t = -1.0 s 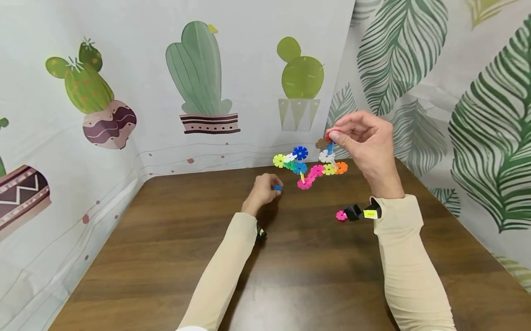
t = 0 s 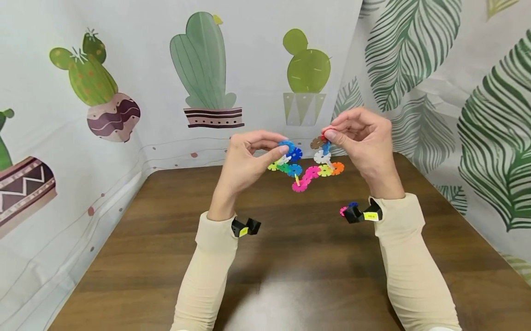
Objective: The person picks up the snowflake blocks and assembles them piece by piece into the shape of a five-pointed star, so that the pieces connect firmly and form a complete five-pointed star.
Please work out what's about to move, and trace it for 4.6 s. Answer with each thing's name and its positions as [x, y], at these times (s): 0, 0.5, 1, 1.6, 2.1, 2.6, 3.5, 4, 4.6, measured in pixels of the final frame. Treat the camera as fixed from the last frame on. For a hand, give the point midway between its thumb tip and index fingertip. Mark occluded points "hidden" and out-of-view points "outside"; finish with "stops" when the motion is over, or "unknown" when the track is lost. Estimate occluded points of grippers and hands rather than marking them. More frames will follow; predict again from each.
large multicolored snowflake block star assembly: [309, 164] [308, 169] [309, 171] [305, 169] [299, 165] [299, 157] [295, 160] [291, 156] [295, 160]
light blue snowflake block: [286, 147] [298, 149] [297, 153] [296, 149] [294, 146] [303, 135] [302, 144] [296, 142] [301, 145]
left hand: [288, 147] [298, 149] [300, 153] [298, 148] [285, 139] [286, 144] [284, 145] [277, 142] [281, 145]
right hand: [330, 128] [320, 136] [321, 135] [318, 135] [320, 131] [332, 122] [339, 129] [354, 183] [344, 202]

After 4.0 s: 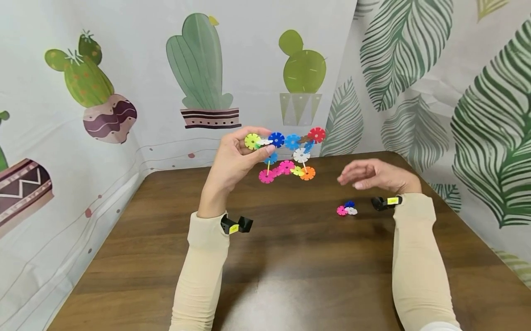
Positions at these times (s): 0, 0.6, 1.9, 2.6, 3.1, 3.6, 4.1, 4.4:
large multicolored snowflake block star assembly: [287, 156] [291, 159] [285, 158] [293, 166] [297, 170] stops
light blue snowflake block: [292, 142] [297, 145] [292, 144] [301, 154] [306, 158] [311, 160] [310, 156] [308, 156]
pink, white and blue three-block piece: [347, 210] [343, 202] [326, 147] [323, 128] [308, 131] [299, 133] stops
left hand: [273, 142] [277, 146] [273, 144] [283, 151] [286, 154] stops
right hand: [350, 182] [341, 201] [329, 143] [329, 124] [321, 127] [315, 131] [315, 132] [315, 136]

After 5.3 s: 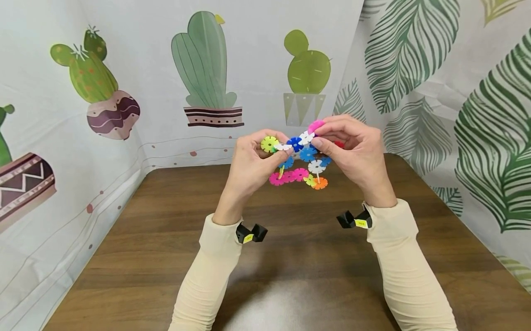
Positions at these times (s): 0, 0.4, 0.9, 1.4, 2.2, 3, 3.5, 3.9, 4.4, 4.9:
large multicolored snowflake block star assembly: [301, 164] [301, 163] [295, 158] [300, 158] [300, 163] [297, 181] [297, 172] [296, 166] [297, 167] [300, 166]
light blue snowflake block: [308, 154] [308, 152] [299, 146] [306, 140] [302, 145] [294, 163] [298, 153] [301, 146] stops
pink, white and blue three-block piece: [313, 131] [312, 131] [303, 123] [302, 128] [304, 134] [274, 157] [272, 151] [270, 142] [274, 141] [277, 141]
left hand: [292, 148] [290, 147] [282, 143] [281, 145] [286, 147] [289, 157] [279, 148] [273, 139] [278, 137] [279, 139]
right hand: [317, 137] [322, 130] [320, 142] [327, 137] [323, 141] [314, 157] [318, 149] [323, 141] stops

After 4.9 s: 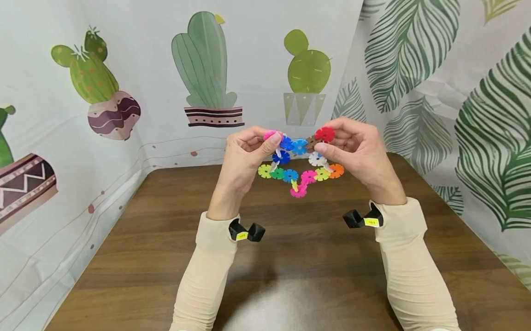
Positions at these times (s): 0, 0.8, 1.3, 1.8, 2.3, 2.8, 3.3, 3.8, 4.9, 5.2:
large multicolored snowflake block star assembly: [300, 165] [303, 164] [302, 164] [303, 164] [304, 163] [308, 163] [309, 163] [308, 164] [292, 181] [288, 189]
light blue snowflake block: [300, 146] [301, 145] [302, 147] [303, 146] [304, 145] [308, 144] [311, 142] [308, 144] [297, 162] [297, 176]
pink, white and blue three-block piece: [277, 141] [277, 140] [278, 140] [281, 141] [282, 142] [285, 141] [287, 143] [287, 142] [281, 151] [285, 163]
left hand: [279, 138] [278, 135] [282, 137] [285, 138] [286, 138] [287, 139] [288, 140] [291, 139] [287, 147] [295, 162]
right hand: [319, 142] [309, 137] [306, 148] [307, 149] [308, 148] [310, 146] [312, 145] [311, 146] [320, 160] [316, 180]

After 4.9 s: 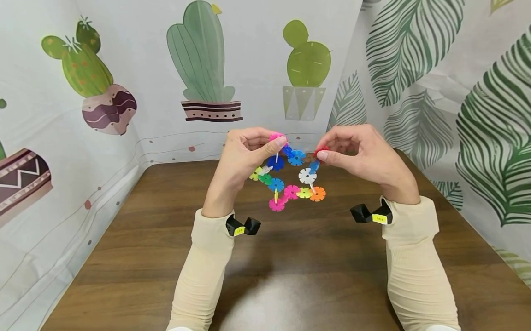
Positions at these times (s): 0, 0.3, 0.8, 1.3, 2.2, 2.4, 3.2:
large multicolored snowflake block star assembly: [291, 177] [287, 185] [290, 183] [293, 162] [290, 154] [288, 163] [284, 216]
light blue snowflake block: [296, 158] [296, 172] [293, 167] [296, 145] [299, 135] [297, 144] [290, 202]
pink, white and blue three-block piece: [280, 146] [284, 158] [281, 161] [281, 135] [287, 120] [285, 130] [282, 195]
left hand: [286, 143] [294, 158] [285, 150] [260, 147] [256, 144] [257, 153] [265, 190]
right hand: [320, 156] [316, 176] [320, 173] [323, 151] [325, 142] [321, 150] [313, 196]

